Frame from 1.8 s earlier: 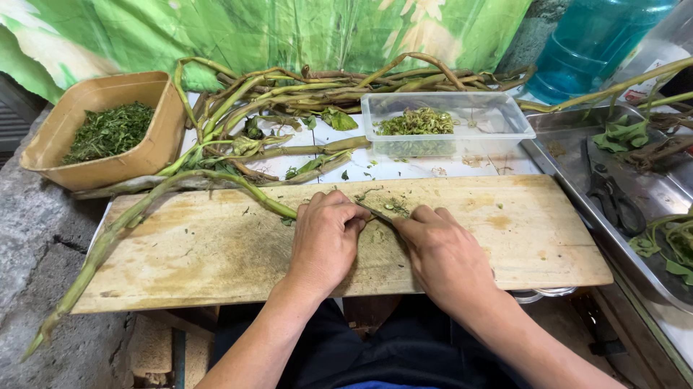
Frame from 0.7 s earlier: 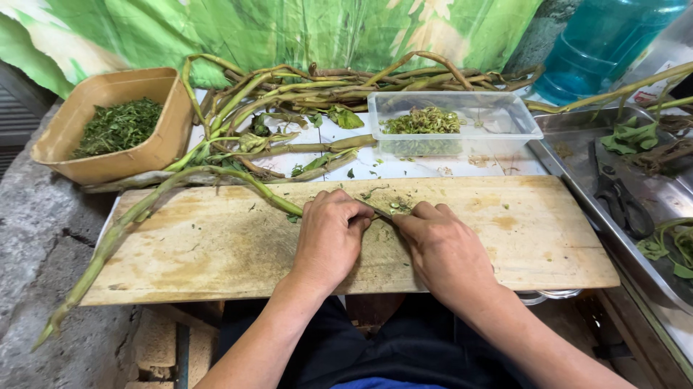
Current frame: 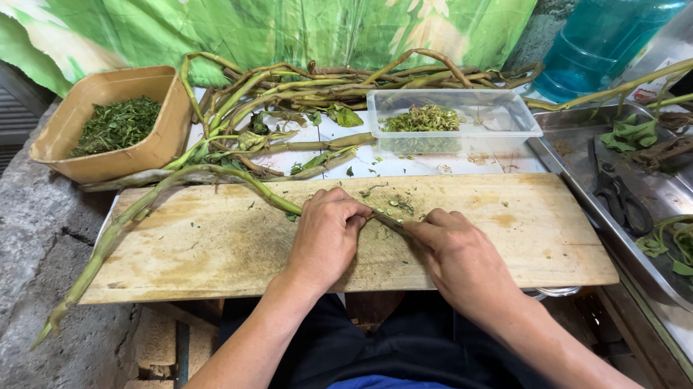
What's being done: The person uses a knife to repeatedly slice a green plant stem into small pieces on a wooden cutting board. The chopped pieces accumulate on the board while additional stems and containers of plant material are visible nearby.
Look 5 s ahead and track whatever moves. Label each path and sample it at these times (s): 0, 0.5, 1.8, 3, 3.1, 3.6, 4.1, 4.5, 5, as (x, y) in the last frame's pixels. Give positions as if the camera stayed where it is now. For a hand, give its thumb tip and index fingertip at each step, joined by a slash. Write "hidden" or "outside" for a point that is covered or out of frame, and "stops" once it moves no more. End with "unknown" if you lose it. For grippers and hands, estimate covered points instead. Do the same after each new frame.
small kitchen knife: (393, 224) (384, 215) (382, 213) (381, 214) (386, 216) (397, 222) (379, 210) (399, 220) (391, 221)
long curved green plant stem: (173, 177) (172, 177) (170, 180) (170, 180) (169, 179) (162, 192) stops
right hand: (413, 244)/(407, 227) (405, 232)/(395, 217) (406, 235)/(392, 215) (402, 232)/(392, 217) (407, 236)/(398, 221) (417, 242)/(411, 226) (398, 229)/(388, 214) (420, 239)/(414, 223) (412, 245)/(403, 226)

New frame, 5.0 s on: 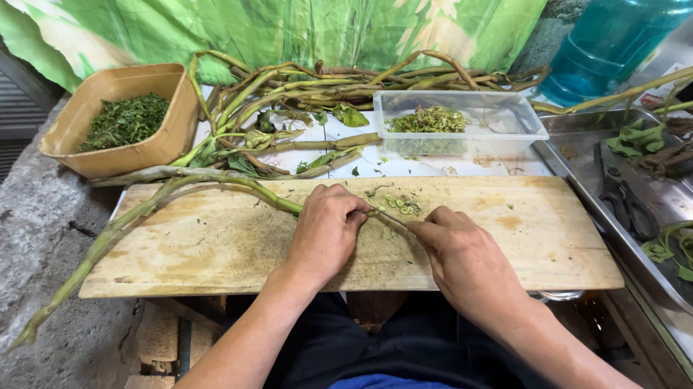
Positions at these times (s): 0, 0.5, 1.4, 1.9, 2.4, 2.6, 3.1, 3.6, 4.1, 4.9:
small kitchen knife: (396, 221) (385, 212) (394, 221) (405, 211) (395, 222) (387, 215) (397, 219) (392, 224) (396, 215) (378, 211)
long curved green plant stem: (168, 188) (168, 187) (166, 202) (166, 202) (164, 203) stops
right hand: (418, 245)/(409, 226) (406, 233)/(395, 216) (414, 242)/(404, 223) (428, 231)/(416, 214) (415, 243)/(406, 224) (412, 234)/(399, 219) (422, 235)/(406, 216) (413, 244)/(404, 224) (415, 231)/(404, 214) (399, 238)/(392, 219)

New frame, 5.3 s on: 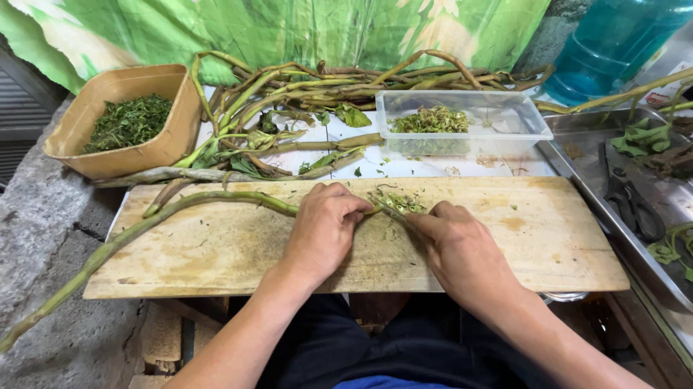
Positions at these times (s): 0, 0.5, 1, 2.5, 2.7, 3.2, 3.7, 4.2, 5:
small kitchen knife: (397, 215) (383, 210) (397, 222) (382, 210) (388, 211) (399, 221) (385, 212) (399, 217) (392, 216)
right hand: (416, 236)/(410, 218) (403, 235)/(394, 216) (423, 241)/(410, 224) (401, 233)/(394, 213) (410, 234)/(402, 216) (427, 246)/(408, 224) (408, 235)/(397, 214) (429, 243)/(410, 223) (414, 237)/(405, 220)

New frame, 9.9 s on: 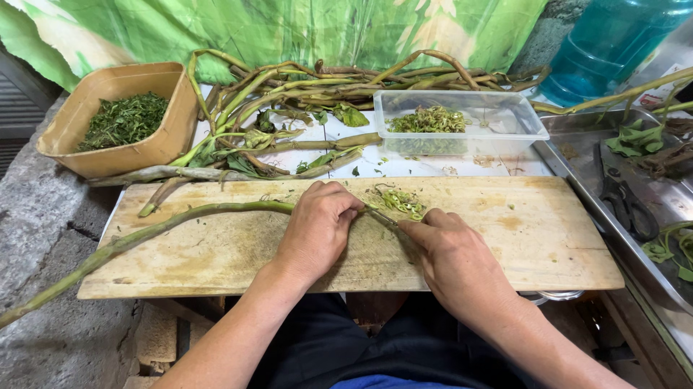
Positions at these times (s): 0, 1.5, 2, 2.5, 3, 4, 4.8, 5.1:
small kitchen knife: (390, 224) (386, 220) (385, 209) (387, 222) (372, 209) (371, 210) (386, 224) (380, 219)
right hand: (412, 245)/(402, 223) (408, 242)/(396, 221) (406, 225)/(396, 211) (408, 245)/(398, 225) (392, 230)/(385, 213) (391, 231)/(382, 211) (411, 244)/(402, 226) (402, 242)/(393, 226)

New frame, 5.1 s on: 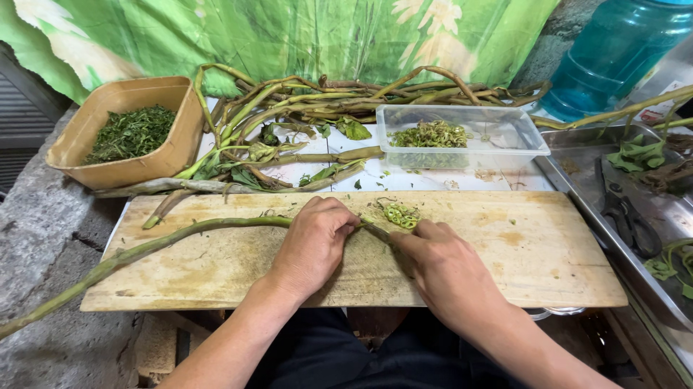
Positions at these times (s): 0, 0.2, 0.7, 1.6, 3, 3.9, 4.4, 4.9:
small kitchen knife: (381, 233) (372, 224) (389, 230) (370, 224) (379, 228) (374, 227) (402, 232) (387, 242)
long curved green plant stem: (165, 239) (166, 239) (167, 243) (166, 245) (169, 242) (178, 261) stops
right hand: (403, 257)/(395, 241) (394, 247)/(385, 230) (411, 254)/(402, 236) (393, 249)/(383, 229) (398, 250)/(393, 235) (396, 249)/(387, 231) (423, 253)/(414, 238) (407, 264)/(400, 245)

